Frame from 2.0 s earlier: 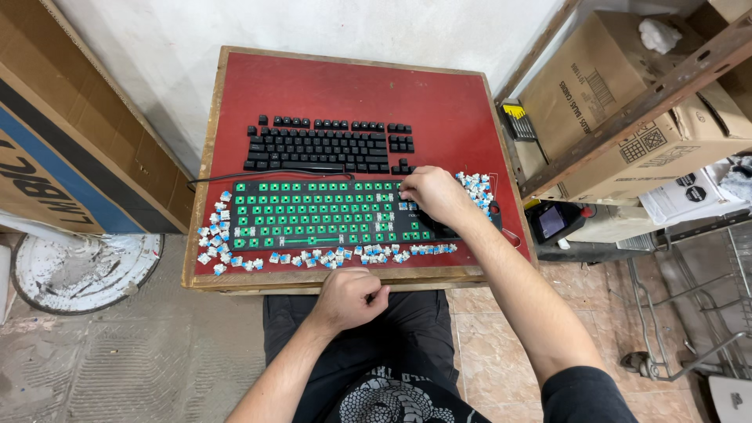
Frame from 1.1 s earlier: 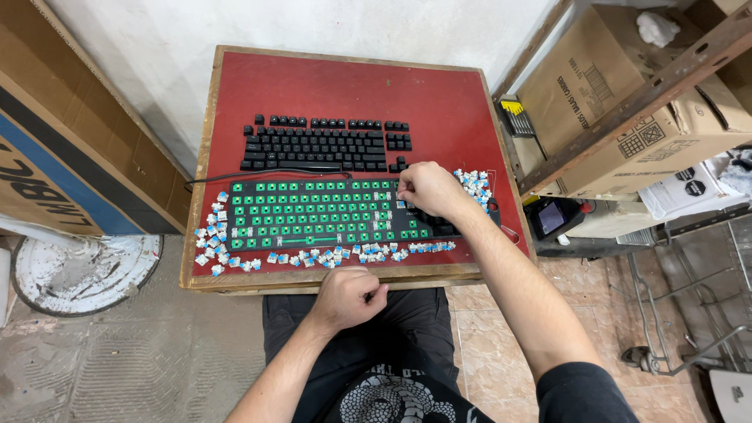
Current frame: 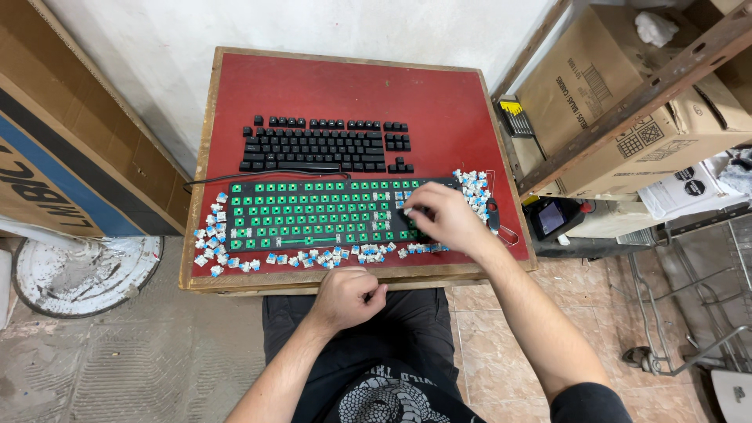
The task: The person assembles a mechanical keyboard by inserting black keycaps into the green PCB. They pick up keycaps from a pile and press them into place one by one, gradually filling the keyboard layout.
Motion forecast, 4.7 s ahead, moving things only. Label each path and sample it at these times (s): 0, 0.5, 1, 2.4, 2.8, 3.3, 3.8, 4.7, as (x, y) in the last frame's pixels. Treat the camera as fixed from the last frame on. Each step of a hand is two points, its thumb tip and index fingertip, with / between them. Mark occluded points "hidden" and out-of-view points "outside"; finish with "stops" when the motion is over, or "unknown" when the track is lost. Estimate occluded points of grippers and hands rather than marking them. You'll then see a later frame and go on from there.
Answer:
blue and white keyboard switch: (408, 211) (417, 182) stops
blue and white keyboard switch: (402, 253) (402, 253) (402, 253) (402, 254) (414, 189) (405, 183) stops
right hand: (411, 213)/(404, 208) (422, 184)/(418, 180) (420, 185)/(417, 182) (406, 261)/(408, 251) (413, 195)/(414, 192) (407, 183)/(407, 180) (406, 185)/(411, 182) (396, 254)/(397, 245)

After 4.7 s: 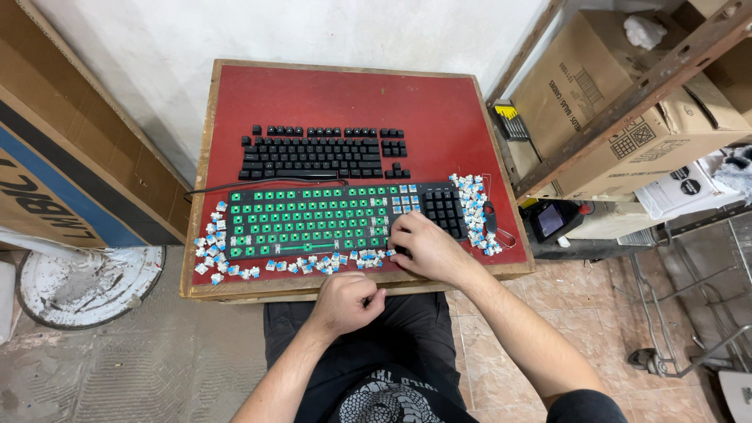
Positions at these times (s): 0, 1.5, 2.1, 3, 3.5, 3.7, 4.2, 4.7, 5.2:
blue and white keyboard switch: (390, 253) (391, 186) stops
black keycap: (403, 152) (403, 152) (403, 152) (412, 159) (427, 186) (421, 201) (417, 205) stops
left hand: (384, 289)/(361, 303) (371, 246)/(357, 268) (355, 199)/(341, 205) stops
right hand: (395, 258)/(396, 249) (396, 189)/(392, 184) (393, 189)/(392, 182) (417, 164)/(415, 159) (425, 193)/(423, 187) (426, 206)/(425, 202) (424, 210)/(425, 206) (420, 177)/(417, 173) (413, 163)/(411, 156)

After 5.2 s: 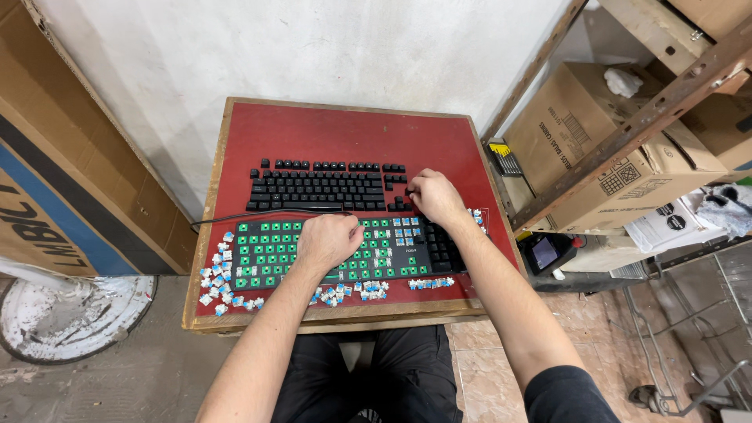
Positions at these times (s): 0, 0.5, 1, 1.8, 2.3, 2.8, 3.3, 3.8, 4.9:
black keycap: (408, 192) (416, 208) (409, 238) stops
black keycap: (389, 187) (389, 187) (389, 187) (389, 187) (389, 186) (401, 214) (400, 236) stops
right hand: (414, 197)/(412, 191) (418, 213)/(417, 206) (417, 242)/(415, 238) (406, 205)/(403, 201) (392, 195)/(392, 192) (401, 220)/(401, 215) (405, 243)/(407, 241) (408, 244)/(404, 241) (415, 193)/(414, 190)

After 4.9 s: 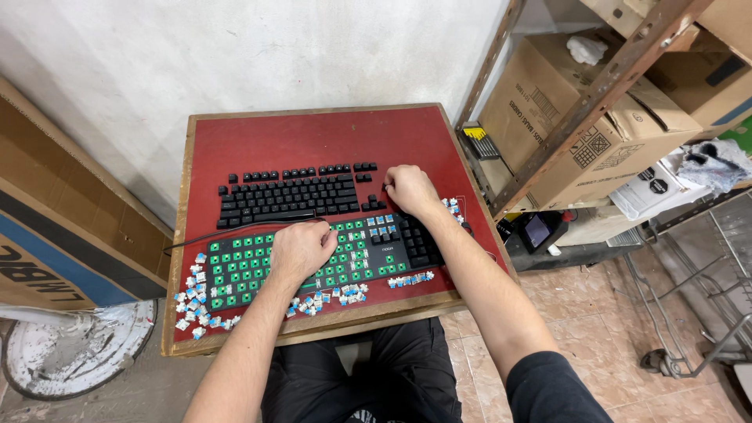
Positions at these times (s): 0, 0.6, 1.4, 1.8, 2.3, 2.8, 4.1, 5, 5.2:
black keycap: (385, 187) (397, 222) stops
black keycap: (367, 177) (367, 177) (367, 177) (367, 177) (387, 186) (383, 224) stops
black keycap: (360, 179) (360, 179) (360, 179) (360, 179) (360, 179) (360, 179) (360, 179) (375, 206) (373, 227)
right hand: (390, 188)/(389, 186) (401, 226)/(396, 224) (409, 223)/(396, 224) (386, 186)/(374, 179) (390, 188)/(387, 184) (389, 224)/(384, 218) (377, 184)/(368, 175) (378, 210)/(375, 204) (378, 229)/(374, 225)

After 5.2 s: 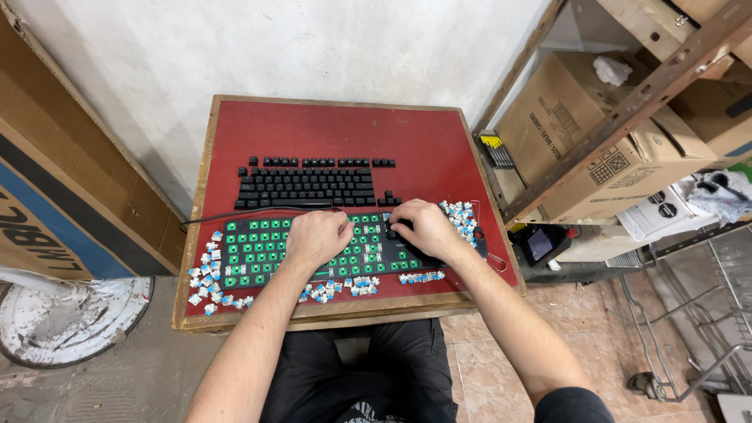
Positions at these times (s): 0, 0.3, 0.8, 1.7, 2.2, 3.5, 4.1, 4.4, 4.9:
black keycap: (391, 162) (391, 162) (391, 162) (395, 172) (405, 203) (405, 214) stops
black keycap: (384, 162) (384, 162) (384, 162) (384, 162) (384, 162) (384, 162) (401, 182) (399, 205) (396, 215)
right hand: (395, 226)/(391, 222) (396, 228)/(391, 226) (402, 226)/(394, 225) (401, 180)/(398, 171) (407, 204)/(405, 197) (401, 182)/(392, 174) (404, 185)/(405, 181) (404, 210)/(402, 201) (408, 217)/(401, 217)

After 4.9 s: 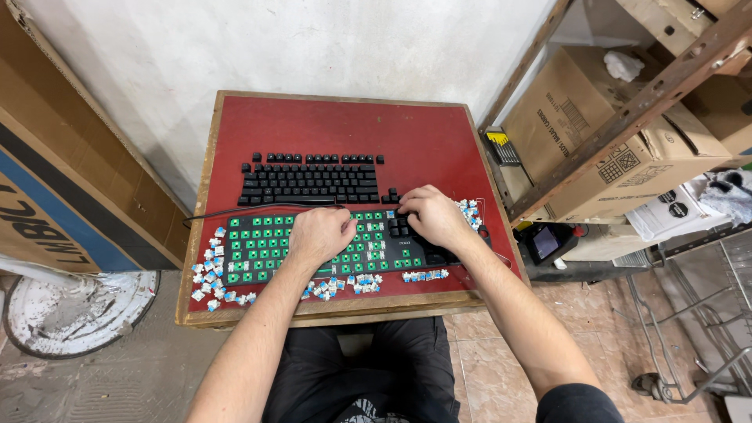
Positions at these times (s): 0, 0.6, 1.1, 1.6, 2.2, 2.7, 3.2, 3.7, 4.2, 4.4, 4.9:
black keycap: (380, 159) (380, 159) (393, 172) (390, 209) stops
blue and white keyboard switch: hidden hidden hidden hidden hidden (481, 271) (480, 269) (445, 261) (406, 254) stops
right hand: (413, 215)/(405, 215) (399, 178)/(391, 170) (396, 175)/(394, 170) (397, 211)/(394, 205) (413, 218)/(397, 213) (480, 256)/(473, 247) (481, 276)/(482, 264) (446, 264)/(442, 256) (415, 257)/(409, 254) (411, 254)/(410, 252) (407, 254)/(408, 252)

